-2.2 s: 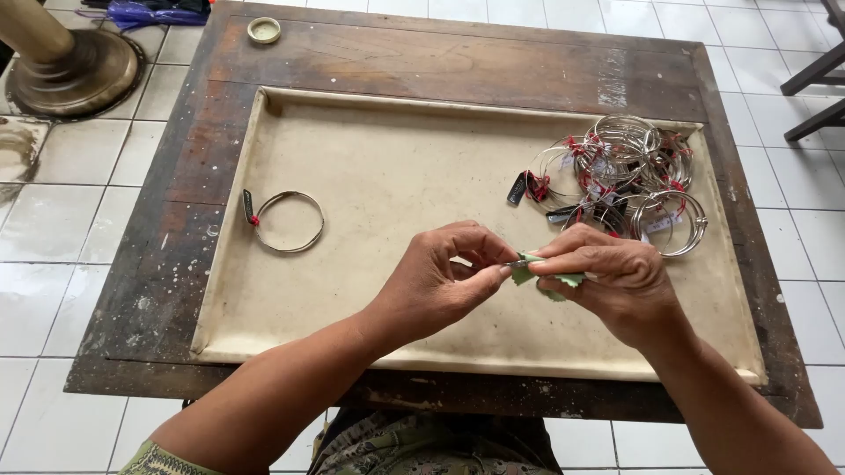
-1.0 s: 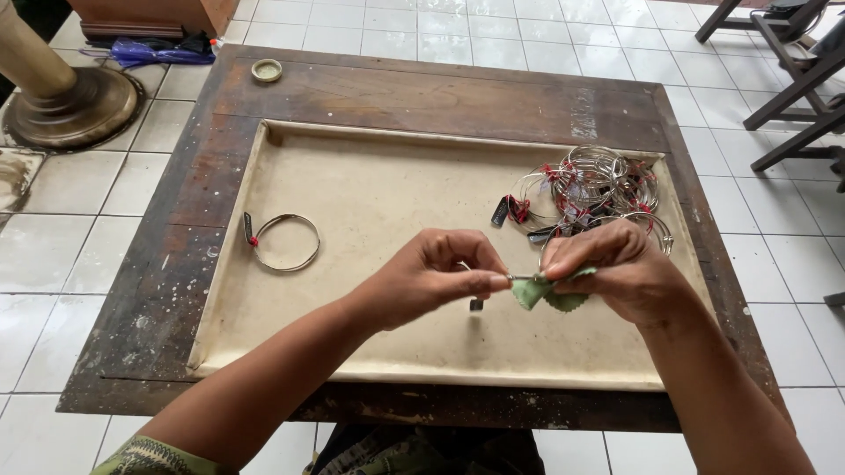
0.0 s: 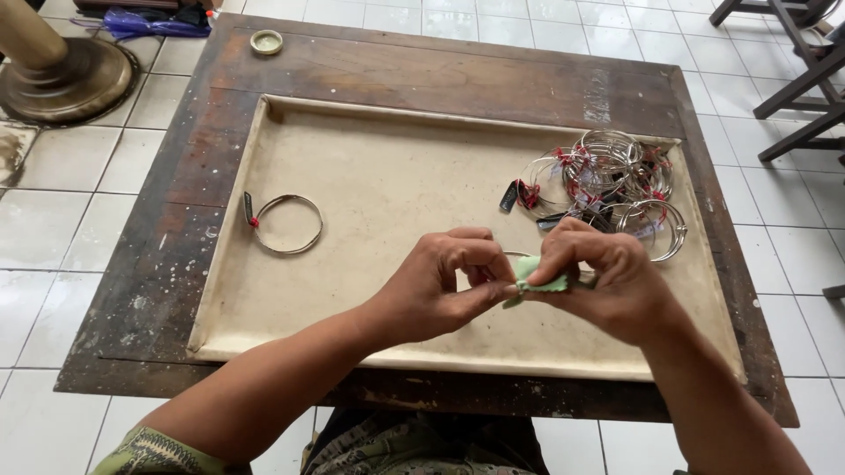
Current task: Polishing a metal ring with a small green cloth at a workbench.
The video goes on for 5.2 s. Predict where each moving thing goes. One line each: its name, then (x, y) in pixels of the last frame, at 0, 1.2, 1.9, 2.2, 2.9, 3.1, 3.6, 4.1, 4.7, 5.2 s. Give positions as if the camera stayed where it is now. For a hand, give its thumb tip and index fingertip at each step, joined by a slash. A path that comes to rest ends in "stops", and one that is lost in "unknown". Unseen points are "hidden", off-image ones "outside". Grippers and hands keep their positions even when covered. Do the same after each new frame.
small green polishing cloth: (533, 280) (531, 278) (534, 286) (556, 276) (560, 275) (542, 279) (563, 264) (562, 267) (558, 270) (554, 266)
left hand: (516, 287)/(509, 295) (513, 281)/(507, 287) (512, 290)/(507, 299) (498, 270)/(503, 284) (506, 280)/(507, 297) (523, 294)/(515, 307) (508, 283)/(506, 296) (505, 274)/(505, 292) (494, 267)/(491, 289) (499, 262)/(500, 283)
right hand: (529, 303)/(536, 286) (531, 293)/(529, 292) (533, 293)/(530, 292) (571, 266)/(554, 277) (569, 275)/(569, 293) (531, 297)/(540, 303) (561, 271)/(556, 284) (570, 275)/(561, 272) (569, 278)/(555, 274) (558, 274)/(544, 269)

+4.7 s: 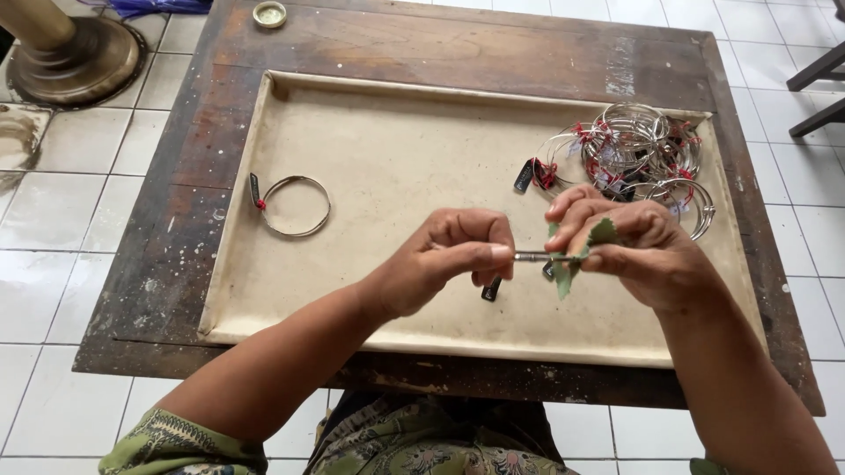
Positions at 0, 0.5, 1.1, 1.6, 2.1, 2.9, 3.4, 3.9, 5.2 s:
small green polishing cloth: (576, 256) (572, 251) (565, 259) (573, 265) (561, 257) (580, 253) (570, 237) (569, 225) (548, 231)
silver bangle with red string and dangling black tag: (535, 256) (535, 251) (539, 255) (535, 250) (534, 262) (540, 246) (536, 239) (545, 239) (547, 237)
left hand: (509, 254)/(505, 277) (513, 248)/(514, 270) (518, 252)/(515, 271) (501, 238)/(500, 258) (537, 266)/(535, 293) (508, 236)/(510, 267) (524, 230)/(533, 247) (538, 266)/(554, 270) (538, 271)/(549, 280)
right hand: (587, 264)/(572, 260) (575, 260)/(561, 255) (568, 273)/(561, 278) (575, 264)/(564, 273) (539, 279)/(548, 287) (588, 253)/(570, 260) (539, 256)/(539, 243) (552, 209)/(552, 196) (547, 218)/(540, 203)

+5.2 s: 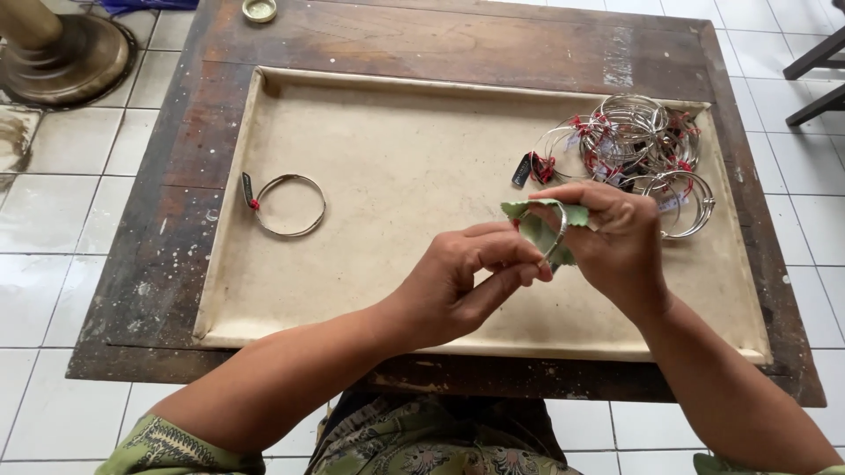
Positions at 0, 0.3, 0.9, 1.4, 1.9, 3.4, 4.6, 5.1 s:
small green polishing cloth: (544, 227) (540, 220) (562, 214) (551, 220) (527, 229) (545, 222) (528, 223) (527, 207)
silver bangle with red string and dangling black tag: (543, 234) (553, 228) (535, 231) (544, 228) (522, 244) (534, 235) stops
left hand: (535, 269)/(545, 278) (537, 264)/(541, 272) (534, 255)/(538, 266) (538, 255)/(546, 260) (520, 241)/(526, 261) (530, 263)/(540, 271) (532, 265)/(538, 272) (529, 257)/(537, 265)
right hand: (542, 213)/(536, 198) (537, 205)/(530, 205) (538, 207)/(537, 198) (548, 206)/(549, 205) (540, 232)/(524, 223) (551, 215)/(540, 199) (538, 221)/(532, 210) (553, 202)/(537, 188)

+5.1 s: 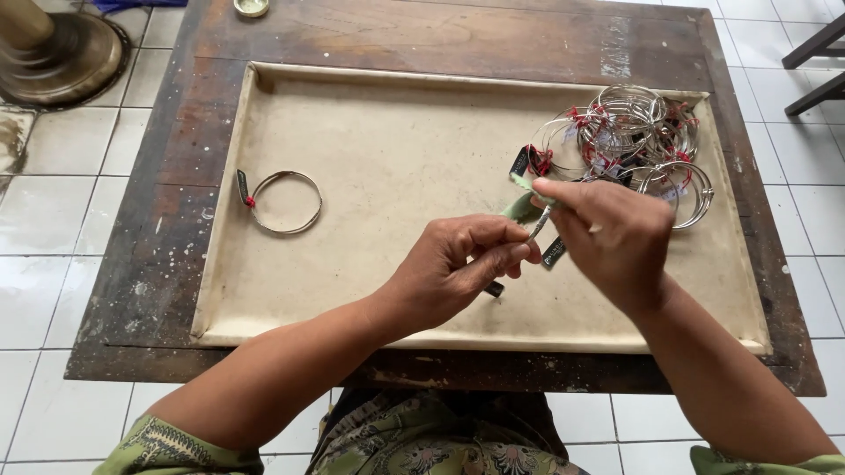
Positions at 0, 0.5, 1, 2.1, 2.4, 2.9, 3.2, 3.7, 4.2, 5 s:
silver bangle with red string and dangling black tag: (536, 226) (540, 225) (534, 226) (533, 239) (536, 232) (549, 228) (530, 235) (553, 228) (528, 227) (536, 237)
left hand: (529, 250)/(537, 257) (529, 253)/(539, 254) (524, 242)/(533, 259) (526, 259)/(524, 272) (526, 251)/(527, 267) (537, 260)/(531, 270) (526, 245)/(519, 262) (545, 264)/(542, 266) (524, 237)/(527, 252) (528, 250)/(529, 265)
right hand: (552, 194)/(536, 180) (553, 186)/(540, 175) (543, 192)/(535, 186) (556, 217)/(536, 210) (560, 193)/(545, 184) (531, 199)/(532, 193) (546, 211)/(549, 211) (519, 209)/(526, 211) (535, 193)/(529, 186) (543, 206)/(529, 208)

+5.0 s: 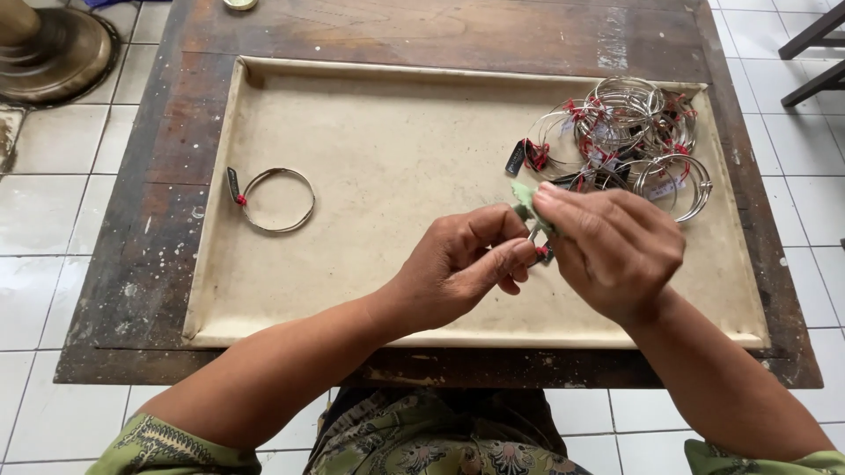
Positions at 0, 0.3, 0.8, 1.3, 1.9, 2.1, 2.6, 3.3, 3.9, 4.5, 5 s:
small green polishing cloth: (529, 205) (517, 202) (536, 194) (528, 201) (538, 191) (533, 200) (542, 180) (527, 168) (523, 186) (540, 179) (525, 194)
silver bangle with red string and dangling black tag: (536, 232) (547, 227) (559, 222) (555, 228) (556, 217) (534, 230) (531, 196) (537, 186) (543, 216) (542, 202) (530, 223)
left hand: (528, 245)/(529, 260) (539, 267)/(538, 272) (542, 260)/(540, 268) (538, 274)/(537, 273) (544, 260)/(538, 269) (518, 224)/(523, 240) (518, 224)/(535, 236) (522, 205)/(538, 217) (532, 239)/(534, 254) (528, 222)/(537, 233) (524, 235)/(528, 250)
right hand: (543, 201)/(528, 202) (522, 202)/(523, 199) (536, 187)/(544, 183) (536, 198)/(540, 189) (554, 187)/(551, 177) (545, 199)/(543, 192) (543, 174)/(551, 168) (539, 162)/(541, 160) (526, 178)/(529, 174) (554, 169)/(555, 168) (543, 193)/(532, 189)

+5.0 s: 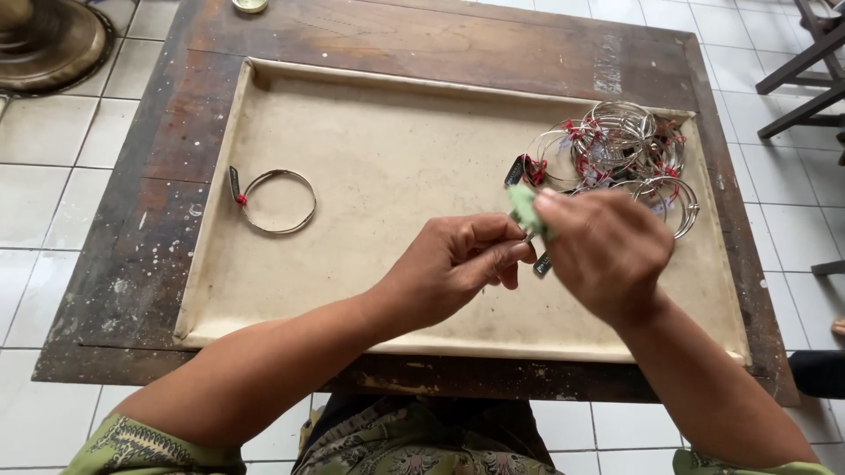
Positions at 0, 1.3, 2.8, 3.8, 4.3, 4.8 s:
small green polishing cloth: (526, 208) (479, 234) (490, 257) (486, 254) (506, 232) (520, 227)
silver bangle with red string and dangling black tag: (529, 236) (474, 181) (485, 194) (484, 198) (511, 191) (512, 197)
left hand: (524, 247)/(527, 262) (483, 186)/(483, 146) (500, 218)/(488, 159) (501, 209)/(495, 180) (448, 185)/(442, 127) (299, 219)/(279, 231)
right hand: (543, 208)/(532, 204) (493, 228)/(491, 230) (505, 240)/(498, 233) (496, 231)/(490, 238) (512, 233)/(512, 215) (529, 219)/(520, 213)

